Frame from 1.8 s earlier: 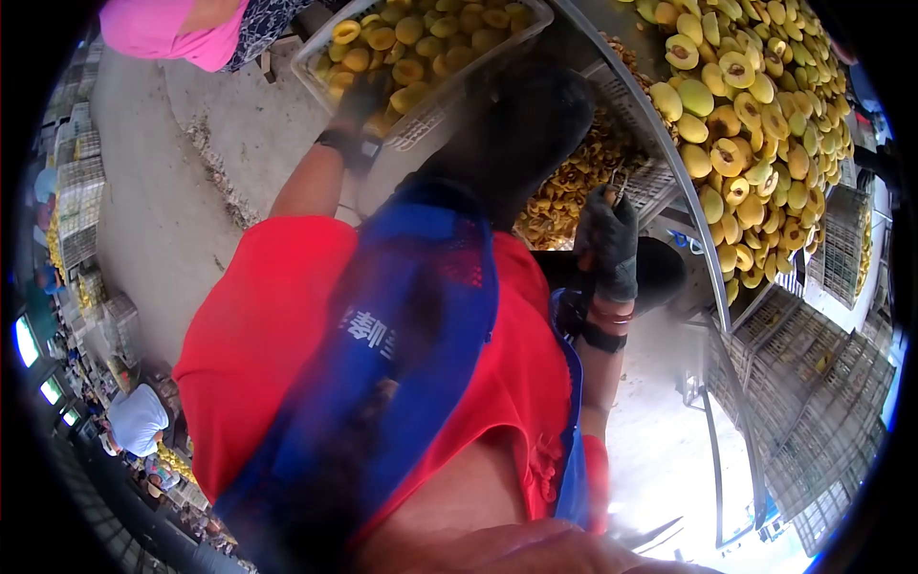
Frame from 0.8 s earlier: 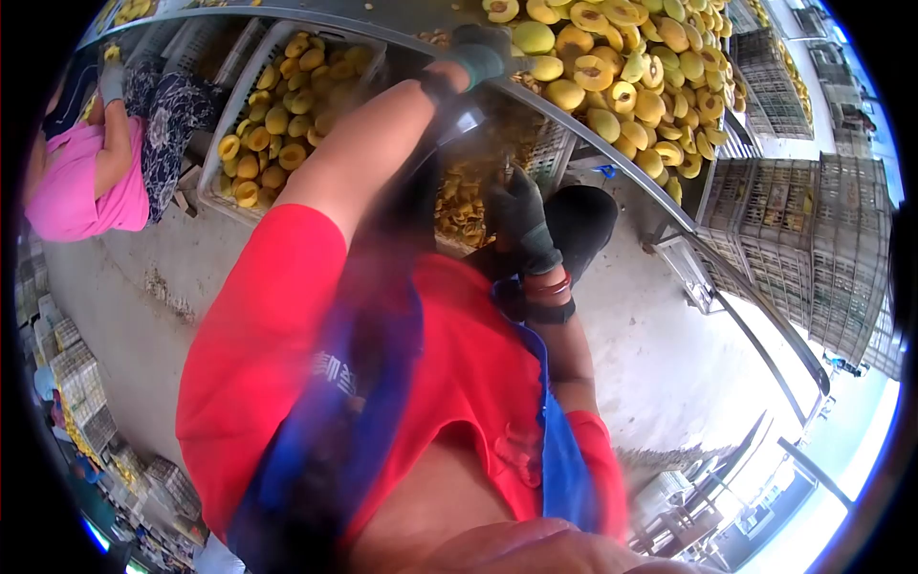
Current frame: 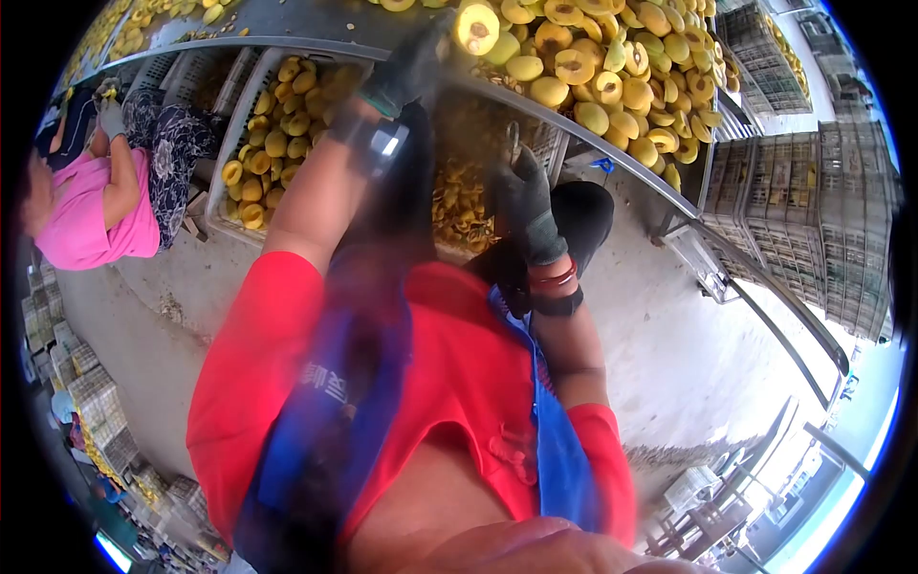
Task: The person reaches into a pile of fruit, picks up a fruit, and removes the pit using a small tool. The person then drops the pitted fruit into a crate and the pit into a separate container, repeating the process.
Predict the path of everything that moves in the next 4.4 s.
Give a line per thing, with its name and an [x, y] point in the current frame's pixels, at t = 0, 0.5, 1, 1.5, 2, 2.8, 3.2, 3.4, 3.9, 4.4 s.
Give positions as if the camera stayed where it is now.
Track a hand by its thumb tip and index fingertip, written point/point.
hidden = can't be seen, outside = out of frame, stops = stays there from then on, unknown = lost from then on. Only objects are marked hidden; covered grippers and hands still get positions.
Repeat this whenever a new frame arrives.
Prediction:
small metal pitting tool: [512, 141] [532, 59] [501, 105] [504, 123] [497, 125] [489, 132] [469, 138] [465, 142] [475, 148] [492, 149]
yellow peach half: [476, 27] [479, 40] [482, 70] [494, 89] [493, 93] [496, 100] [498, 111] [490, 119] hidden hidden
left hand: [456, 50]/[456, 15] [473, 73]/[471, 44] [480, 76]/[480, 44] [488, 99]/[488, 89] [488, 98]/[495, 76] [482, 110]/[492, 86] [474, 111]/[492, 98] [464, 116]/[480, 100] [223, 151]/[216, 148] [330, 66]/[327, 54]
right hand: [493, 160]/[494, 165] [512, 71]/[507, 70] [474, 119]/[471, 113] [478, 129]/[476, 129] [478, 134]/[472, 138] [475, 144]/[469, 153] [457, 153]/[457, 162] [457, 158]/[459, 166] [458, 168]/[460, 176] [469, 166]/[479, 171]

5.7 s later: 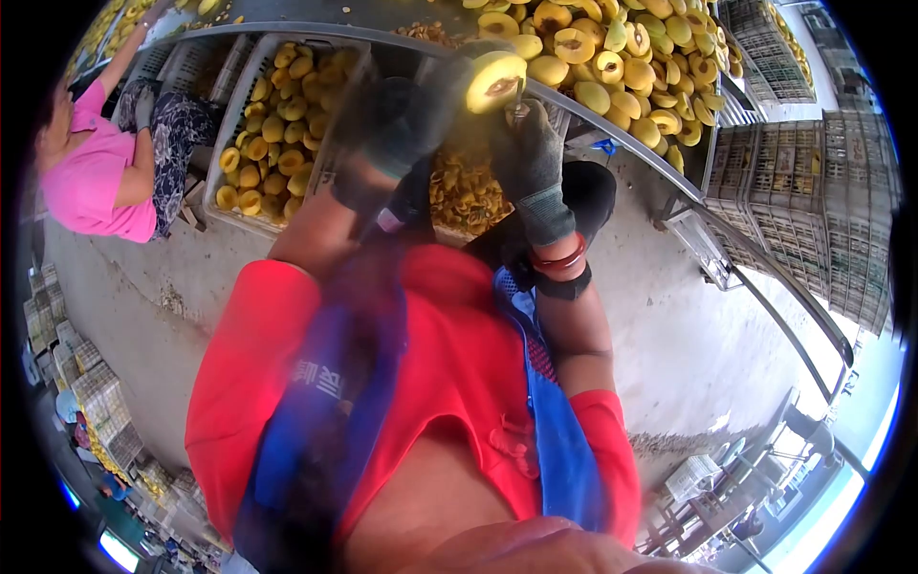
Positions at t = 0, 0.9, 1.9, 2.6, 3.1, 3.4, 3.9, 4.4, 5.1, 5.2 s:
small metal pitting tool: [516, 103] [494, 104] [468, 137] [479, 127] [499, 127] [504, 123] [513, 109] [513, 104] [506, 105] [503, 105]
greenish-yellow peach half: [496, 80] [501, 78] [481, 108] hidden hidden hidden hidden hidden hidden hidden
golden peach half: [498, 26] [498, 26] [498, 26] [498, 26] [498, 26] [493, 25] [489, 8] [478, 67] [456, 73] [449, 73]
left hand: [483, 88]/[499, 55] [492, 80]/[497, 69] [471, 89]/[471, 76] [285, 105]/[272, 100] [499, 24]/[478, 13] [503, 29]/[483, 14] [500, 17]/[492, 4] [496, 67]/[493, 53] [479, 72]/[483, 51] [477, 74]/[481, 52]
right hand: [490, 117]/[513, 108] [473, 130]/[481, 118] [459, 156]/[452, 167] [463, 153]/[465, 148] [477, 144]/[488, 148] [485, 138]/[494, 145] [491, 124]/[494, 129] [485, 119]/[491, 119] [480, 124]/[480, 124] [476, 125]/[474, 128]

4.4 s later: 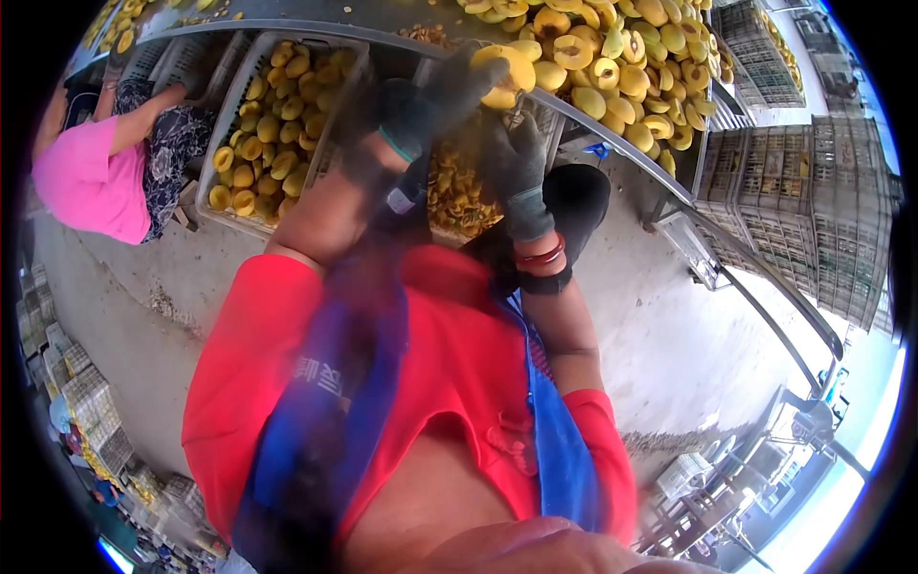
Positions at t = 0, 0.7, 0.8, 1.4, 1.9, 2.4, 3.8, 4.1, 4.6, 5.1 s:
small metal pitting tool: [516, 109] [512, 110] [510, 110] [493, 122] [479, 132] [478, 136] [509, 104] [505, 103] [503, 100] [495, 101]
golden peach half: [502, 75] [488, 81] [483, 80] [477, 89] [352, 59] hidden hidden hidden hidden hidden
pale yellow peach half: [525, 50] [525, 50] [525, 50] [525, 50] [525, 50] [525, 50] [495, 78] stops
left hand: [504, 73]/[500, 58] [489, 77]/[493, 56] [488, 79]/[492, 58] [498, 111]/[500, 86] [394, 55]/[387, 46] [329, 38]/[308, 23] [497, 85]/[503, 62] [499, 97]/[494, 80] [493, 103]/[491, 78] [487, 97]/[493, 77]
right hand: [490, 123]/[495, 123] [486, 127]/[485, 128] [484, 128]/[481, 131] [479, 135]/[477, 138] [467, 157]/[464, 162] [466, 155]/[466, 160] [481, 120]/[484, 123] [479, 126]/[490, 130] [475, 121]/[485, 117] [473, 120]/[476, 118]

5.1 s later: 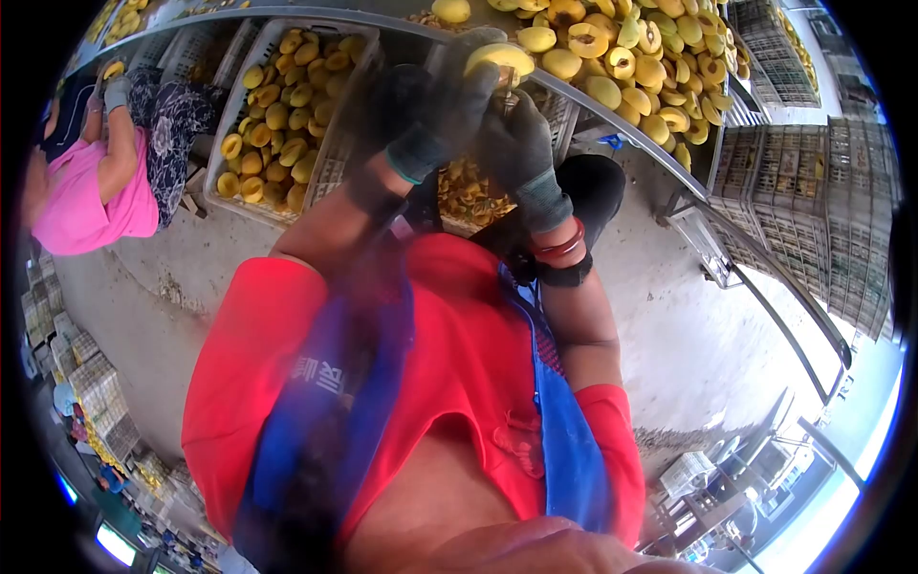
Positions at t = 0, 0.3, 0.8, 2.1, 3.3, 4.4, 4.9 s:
small metal pitting tool: [508, 88] [509, 89] [508, 94] [492, 120] [509, 80] [504, 98] [498, 125]
yellow peach half: [450, 9] [450, 9] [450, 9] [450, 9] [478, 27] [500, 66] [504, 94]
left hand: [499, 82]/[505, 62] [501, 84]/[498, 44] [500, 89]/[501, 46] [298, 76]/[280, 78] [452, 21]/[469, 3] [504, 71]/[507, 51] [503, 89]/[515, 84]
right hand: [484, 106]/[487, 104] [485, 109]/[481, 107] [488, 112]/[479, 106] [470, 142]/[475, 141] [487, 99]/[494, 101] [484, 112]/[479, 115] [491, 147]/[486, 144]

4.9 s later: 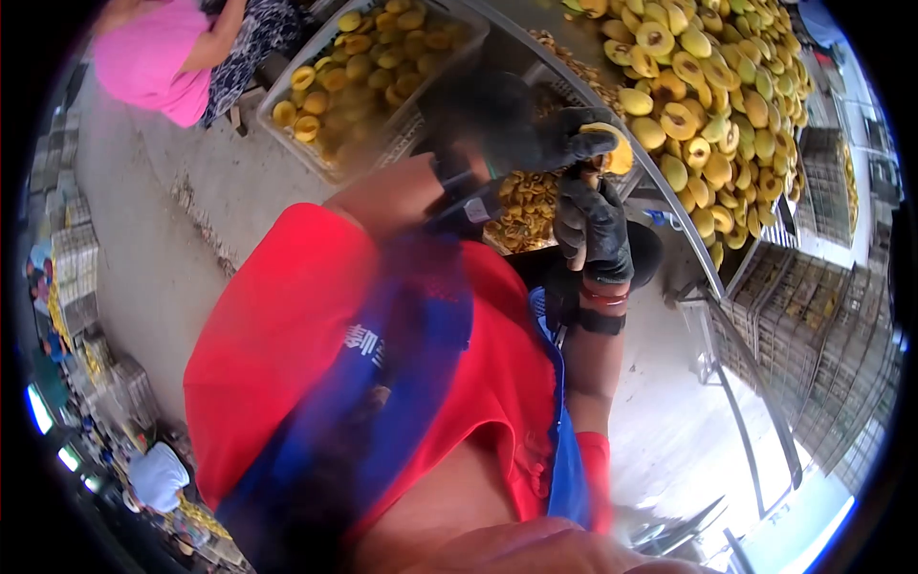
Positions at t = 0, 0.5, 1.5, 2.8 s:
small metal pitting tool: [594, 174] [585, 160] [605, 181] [618, 158]
yellow peach half: hidden hidden [653, 50] [632, 132]
left hand: [613, 145]/[619, 143] [401, 32]/[386, 23] [649, 46]/[652, 19] [634, 132]/[631, 113]
right hand: [580, 190]/[576, 186] [559, 173]/[558, 174] [574, 184]/[583, 195] [593, 165]/[592, 170]

